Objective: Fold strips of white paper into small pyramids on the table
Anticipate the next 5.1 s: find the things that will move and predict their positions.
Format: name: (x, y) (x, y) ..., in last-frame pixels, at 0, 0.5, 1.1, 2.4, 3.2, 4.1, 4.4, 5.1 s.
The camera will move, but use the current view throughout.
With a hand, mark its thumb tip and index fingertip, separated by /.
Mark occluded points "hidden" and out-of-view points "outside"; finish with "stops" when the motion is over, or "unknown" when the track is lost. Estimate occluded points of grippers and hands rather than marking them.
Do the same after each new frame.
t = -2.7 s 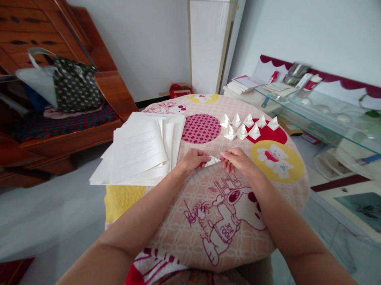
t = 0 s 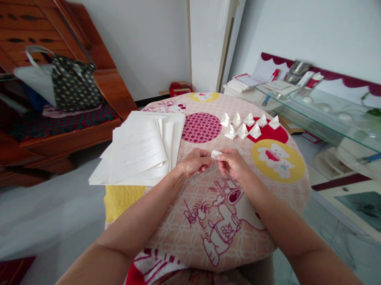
small folded white paper pyramid: (216, 154) (215, 155) (214, 158) (215, 153) (214, 163) (212, 161) (211, 162) (209, 163)
left hand: (216, 162)/(210, 164) (216, 160)/(210, 164) (218, 153)/(209, 164) (214, 155)/(210, 153) (209, 163)/(211, 160) (206, 159)/(207, 159) stops
right hand: (216, 158)/(220, 162) (216, 156)/(219, 164) (217, 155)/(219, 163) (220, 157)/(214, 151) (217, 159)/(214, 161) (220, 158)/(215, 160) (214, 159)/(213, 164) (208, 162)/(205, 163)

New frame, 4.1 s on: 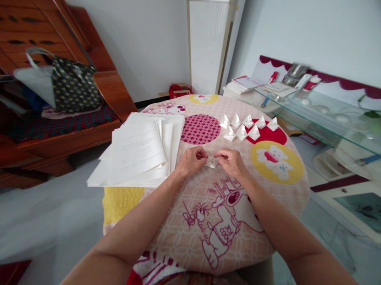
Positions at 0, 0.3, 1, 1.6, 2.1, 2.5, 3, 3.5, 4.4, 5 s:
right hand: (219, 159)/(214, 161) (213, 161)/(212, 165) (207, 163)/(205, 165) (206, 164)/(204, 164) (205, 163)/(208, 165) (206, 163)/(206, 166) (205, 164)/(206, 166) (207, 164)/(207, 167) (214, 161)/(213, 166) (213, 161)/(212, 163)

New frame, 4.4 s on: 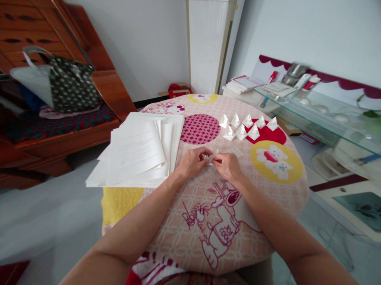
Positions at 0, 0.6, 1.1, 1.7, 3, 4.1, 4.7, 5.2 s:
small folded white paper pyramid: (211, 159) (210, 163) (209, 164) (205, 164) (205, 164) (205, 163) (208, 164) (209, 159)
left hand: (206, 161)/(210, 156) (206, 163)/(210, 161) (203, 161)/(206, 161) (198, 163)/(200, 160) (196, 160)/(200, 159) (197, 162)/(201, 161) (195, 144)/(197, 157) (199, 148)/(199, 157)

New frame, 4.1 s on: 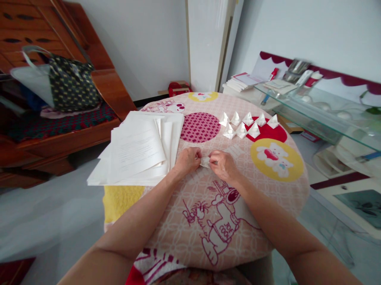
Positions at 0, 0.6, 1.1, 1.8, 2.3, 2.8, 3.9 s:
small folded white paper pyramid: (205, 162) (208, 162) (208, 157) (270, 133) (266, 128) stops
left hand: (197, 160)/(201, 160) (195, 143)/(197, 156) (198, 146)/(199, 155) (198, 153)/(197, 158) (198, 153)/(197, 159) (198, 154)/(198, 159) (162, 165)/(168, 144)
right hand: (211, 163)/(210, 168) (218, 157)/(219, 161) (220, 162)/(219, 164) (269, 140)/(265, 138) (266, 136)/(262, 134) (267, 133)/(265, 128) (213, 156)/(214, 160)

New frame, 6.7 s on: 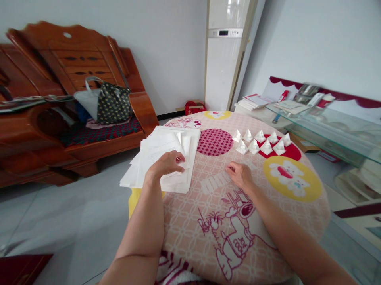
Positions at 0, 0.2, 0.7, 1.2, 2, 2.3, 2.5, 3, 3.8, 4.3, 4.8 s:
left hand: (182, 171)/(184, 163) (182, 170)/(185, 163) (177, 171)/(179, 163) (181, 167)/(183, 159) (188, 163)/(186, 159) (188, 163)/(186, 160) (187, 162)/(186, 160) (184, 159)/(184, 160) (186, 168)/(189, 167) stops
right hand: (227, 169)/(227, 172) (228, 168)/(226, 171) (233, 175)/(229, 176) (233, 174)/(230, 177) (232, 173)/(229, 176) (232, 173)/(229, 175) (232, 173)/(229, 176) (233, 173)/(229, 175) (193, 166)/(191, 164) stops

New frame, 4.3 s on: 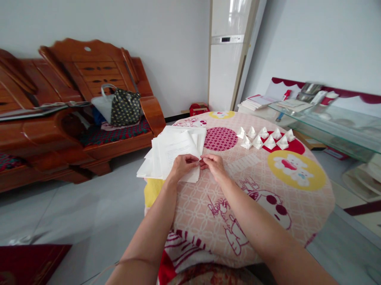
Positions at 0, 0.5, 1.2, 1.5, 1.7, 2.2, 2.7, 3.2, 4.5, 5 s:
white paper sheet with writing: (178, 149) (179, 149) (178, 148) (177, 146) (177, 146) (178, 146) (176, 146) (202, 147) (231, 166) (230, 167)
left hand: (198, 164)/(198, 161) (197, 163)/(199, 161) (194, 159)/(196, 159) (195, 155)/(193, 159) (194, 156)/(193, 159) (194, 156)/(193, 159) (192, 157)/(191, 159) (192, 157)/(194, 157) (216, 160)/(211, 162) unknown
right hand: (201, 158)/(200, 158) (202, 159)/(200, 158) (199, 162)/(194, 162) (193, 168)/(186, 161) (193, 167)/(187, 166) (193, 167)/(190, 169) (194, 165)/(193, 165) (226, 154)/(224, 158) (249, 168)/(248, 172) (256, 150)/(253, 147)

